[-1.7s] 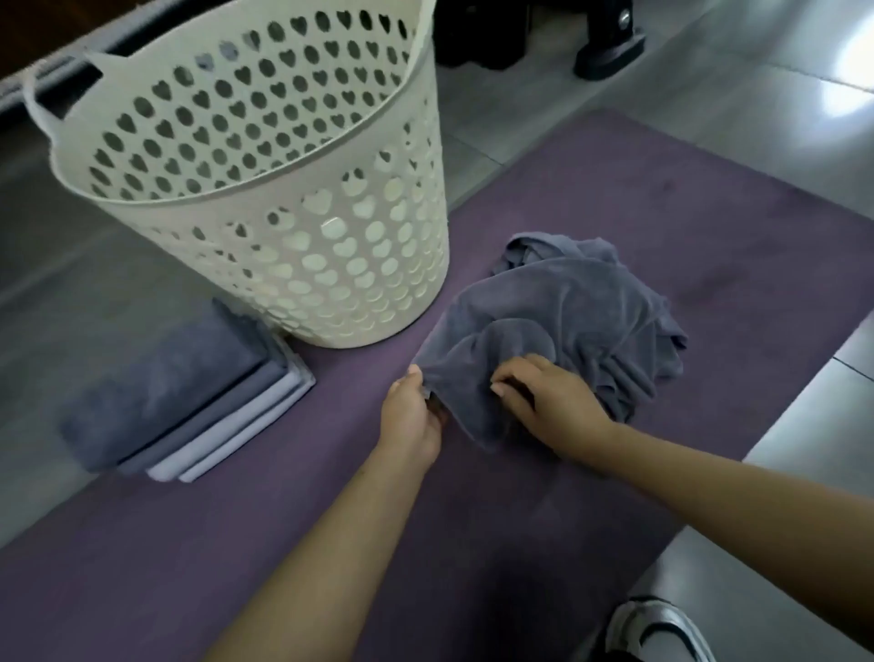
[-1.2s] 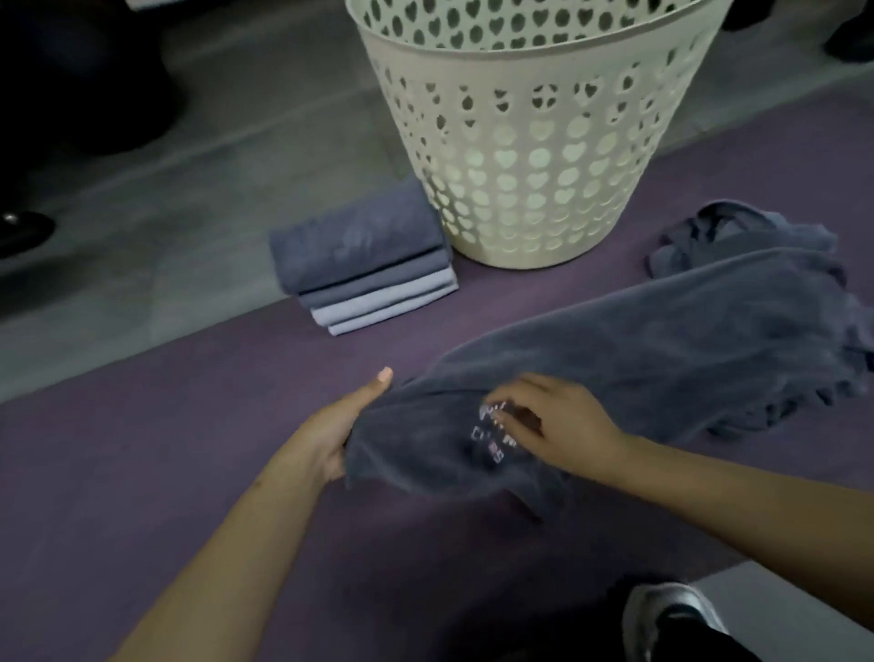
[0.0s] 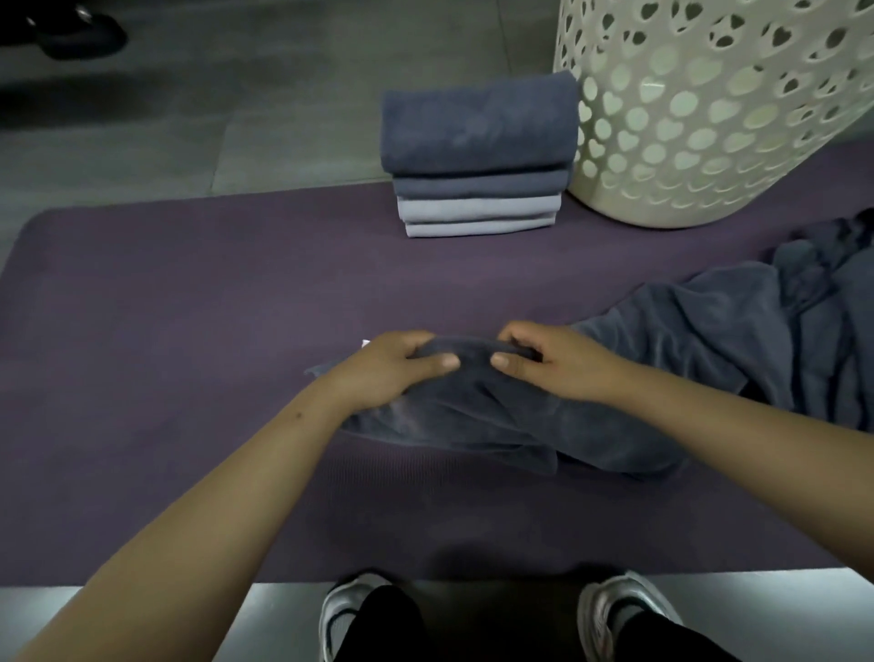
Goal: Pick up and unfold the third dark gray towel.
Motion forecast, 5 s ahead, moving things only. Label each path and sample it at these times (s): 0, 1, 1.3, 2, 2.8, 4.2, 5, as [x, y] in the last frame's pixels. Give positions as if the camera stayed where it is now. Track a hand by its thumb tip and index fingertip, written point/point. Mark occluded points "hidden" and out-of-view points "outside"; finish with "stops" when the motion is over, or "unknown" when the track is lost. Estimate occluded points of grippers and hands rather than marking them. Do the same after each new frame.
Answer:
dark gray towel with white logo: [526, 403] [511, 397] [531, 390] [510, 383] [491, 376] [509, 343] [445, 402]
left hand: [460, 355]/[460, 361] [444, 370]/[420, 380] [463, 377]/[461, 353] [506, 311]/[505, 327] [498, 324]/[496, 338] [518, 197]/[527, 199] [372, 319]/[387, 318]
right hand: [488, 356]/[499, 360] [567, 387]/[595, 379] [596, 323]/[610, 331] [555, 259]/[551, 238] [538, 348]/[532, 326] [572, 217]/[556, 219] [391, 362]/[385, 314]

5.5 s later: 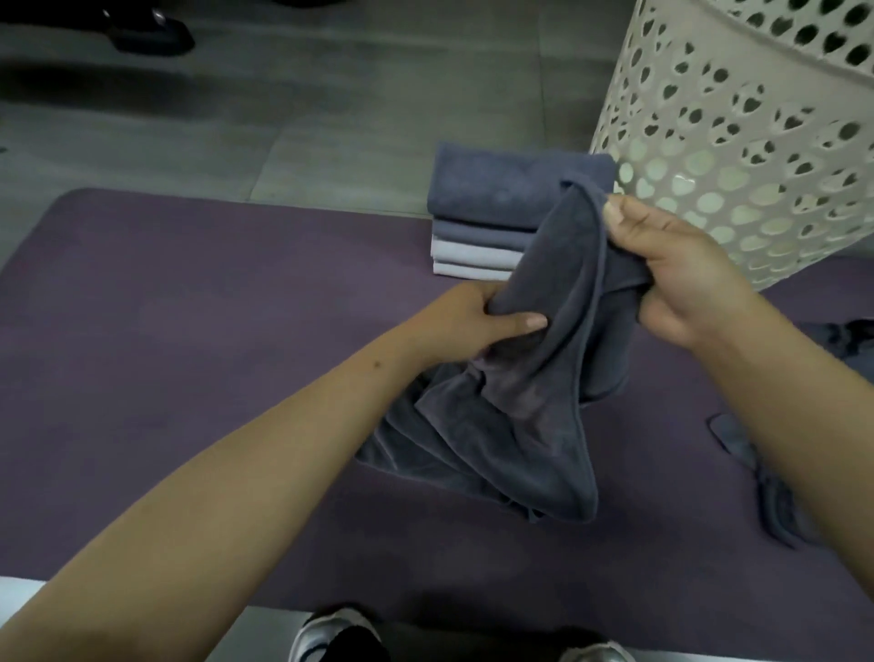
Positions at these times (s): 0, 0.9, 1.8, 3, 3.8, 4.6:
dark gray towel with white logo: [519, 382] [523, 345] [466, 358] [438, 432] [606, 400] [420, 430]
left hand: [544, 314]/[528, 325] [559, 199]/[554, 207] [330, 181]/[357, 196] [323, 428]/[332, 448] [425, 386]/[435, 380] [130, 492]/[152, 507]
right hand: [598, 209]/[584, 217] [577, 142]/[573, 168] [561, 311]/[585, 317] [495, 368]/[493, 373] [713, 264]/[716, 295] [400, 245]/[411, 255]

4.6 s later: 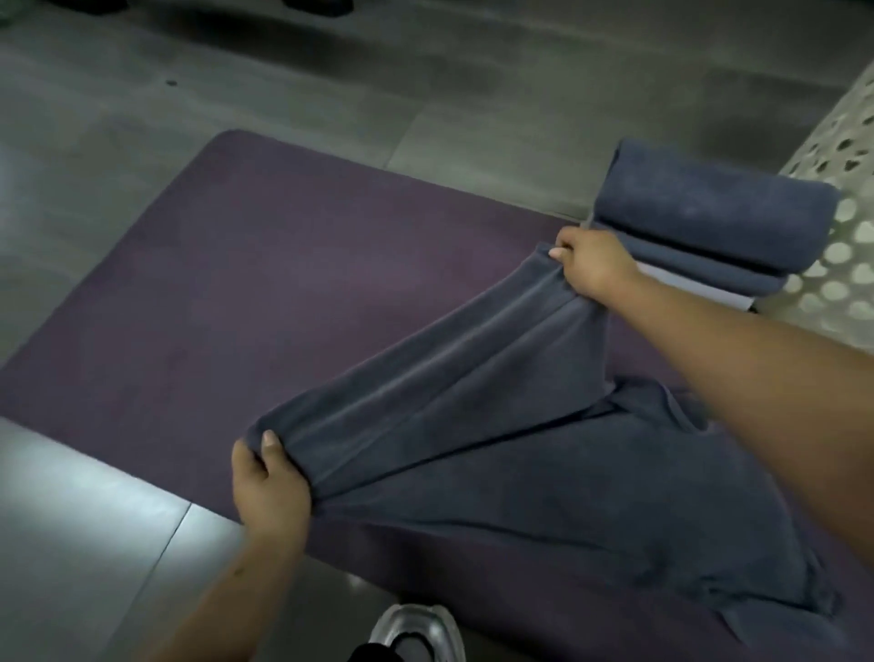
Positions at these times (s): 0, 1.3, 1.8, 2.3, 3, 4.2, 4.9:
dark gray towel with white logo: [553, 444] [502, 426] [502, 416] [517, 416] [544, 434] [773, 509] [744, 497]
left hand: [265, 432]/[279, 451] [317, 448]/[311, 417] [453, 511]/[451, 495] [552, 557]/[553, 537] [668, 457]/[659, 424] outside outside
right hand: [556, 242]/[563, 254] [380, 374]/[378, 340] [610, 554]/[561, 496] [672, 584]/[676, 583] [741, 457]/[747, 431] outside outside

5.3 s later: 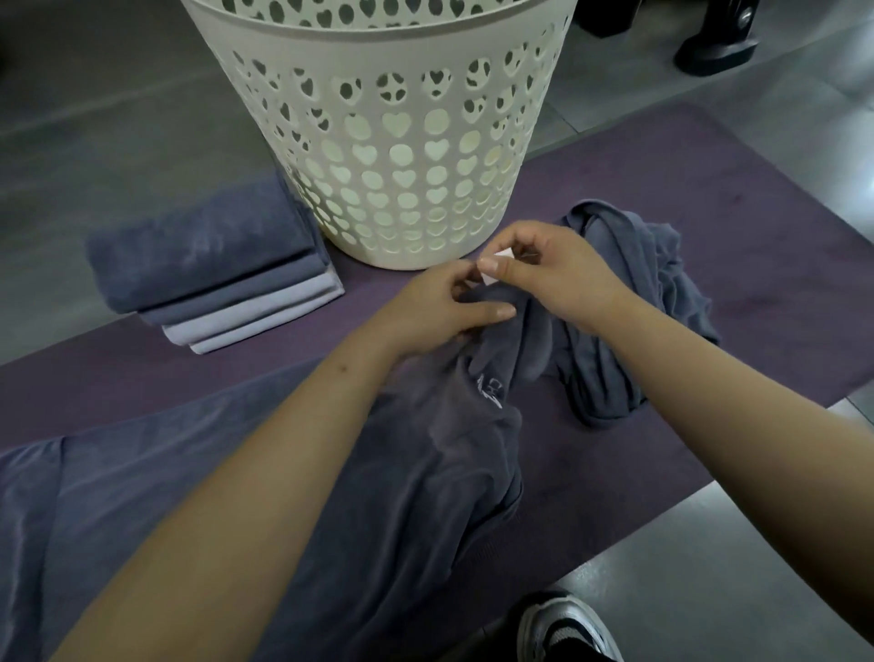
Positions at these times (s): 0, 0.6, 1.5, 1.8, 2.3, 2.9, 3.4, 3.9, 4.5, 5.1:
dark gray towel with white logo: [355, 491] [383, 469] [491, 430] [532, 420] [532, 411] [263, 507] [195, 563] [269, 527] [280, 500] [287, 495]
left hand: [510, 307]/[511, 285] [507, 300]/[497, 280] [543, 113]/[543, 134] [615, 109]/[593, 138] [588, 127]/[571, 140] [176, 285]/[206, 293] outside [61, 502]/[41, 496] [61, 450]/[59, 456] [66, 438]/[64, 460]
right hand: [473, 261]/[480, 265] [518, 244]/[509, 256] [742, 363]/[699, 387] [786, 333]/[780, 381] [766, 279]/[743, 334] [316, 366]/[363, 389] [71, 556]/[105, 572] [234, 407]/[229, 392] [327, 331]/[346, 334] [353, 322]/[364, 313]

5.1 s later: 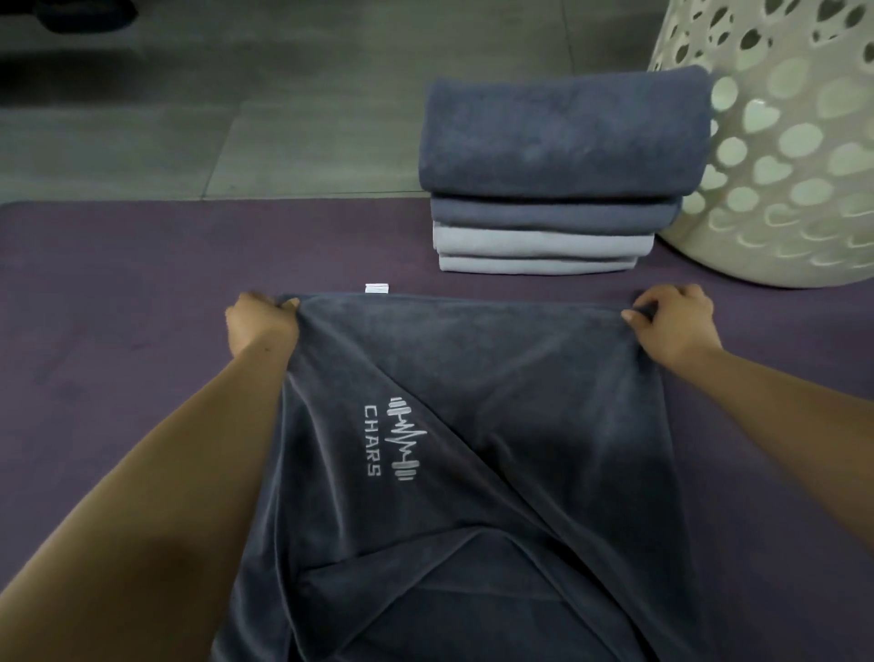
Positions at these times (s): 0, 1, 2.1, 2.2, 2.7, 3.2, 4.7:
dark gray towel with white logo: [471, 471] [480, 470] [470, 468] [469, 465] [467, 454] [453, 458] [470, 473]
left hand: [289, 297]/[278, 317] [301, 418]/[284, 405] [217, 512]/[215, 523] [223, 534]/[219, 545] [224, 578]/[210, 571] [227, 608]/[208, 598] [283, 450]/[263, 425]
right hand: [627, 309]/[641, 303] [608, 456]/[606, 425] [482, 645]/[466, 625] [484, 648]/[457, 619] outside/[480, 660] outside/[691, 654] [554, 521]/[554, 456]

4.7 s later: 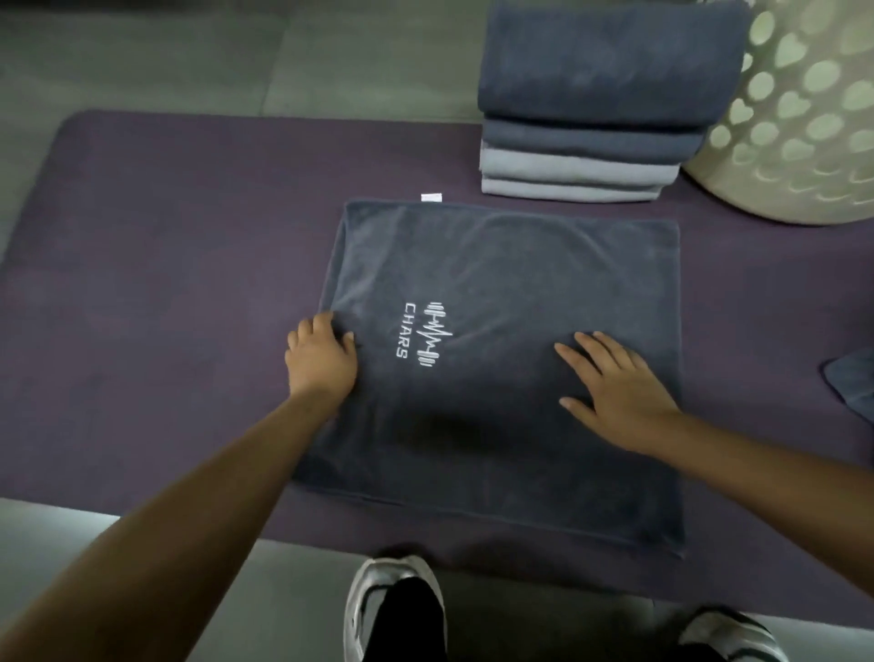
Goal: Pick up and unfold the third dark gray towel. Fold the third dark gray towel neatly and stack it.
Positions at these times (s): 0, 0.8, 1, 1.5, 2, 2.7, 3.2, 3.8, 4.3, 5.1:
dark gray towel with white logo: [498, 362] [504, 365] [506, 366] [500, 366] [502, 364] [505, 364] [505, 360] [582, 364] stops
left hand: [346, 334]/[328, 315] [322, 307]/[314, 296] [335, 274]/[316, 272] [384, 241]/[366, 215] [444, 265]/[424, 224] [330, 394]/[312, 349] [355, 387]/[332, 373] [646, 461]/[633, 394] [524, 506]/[546, 443] [526, 502]/[539, 435]
right hand: [564, 400]/[568, 355] [541, 366]/[542, 333] [532, 345]/[536, 317] [531, 327]/[532, 292] [581, 289]/[598, 247] [538, 373]/[535, 321] [576, 421]/[562, 386] [674, 410]/[631, 432] [665, 475]/[687, 483] [654, 494]/[687, 468]

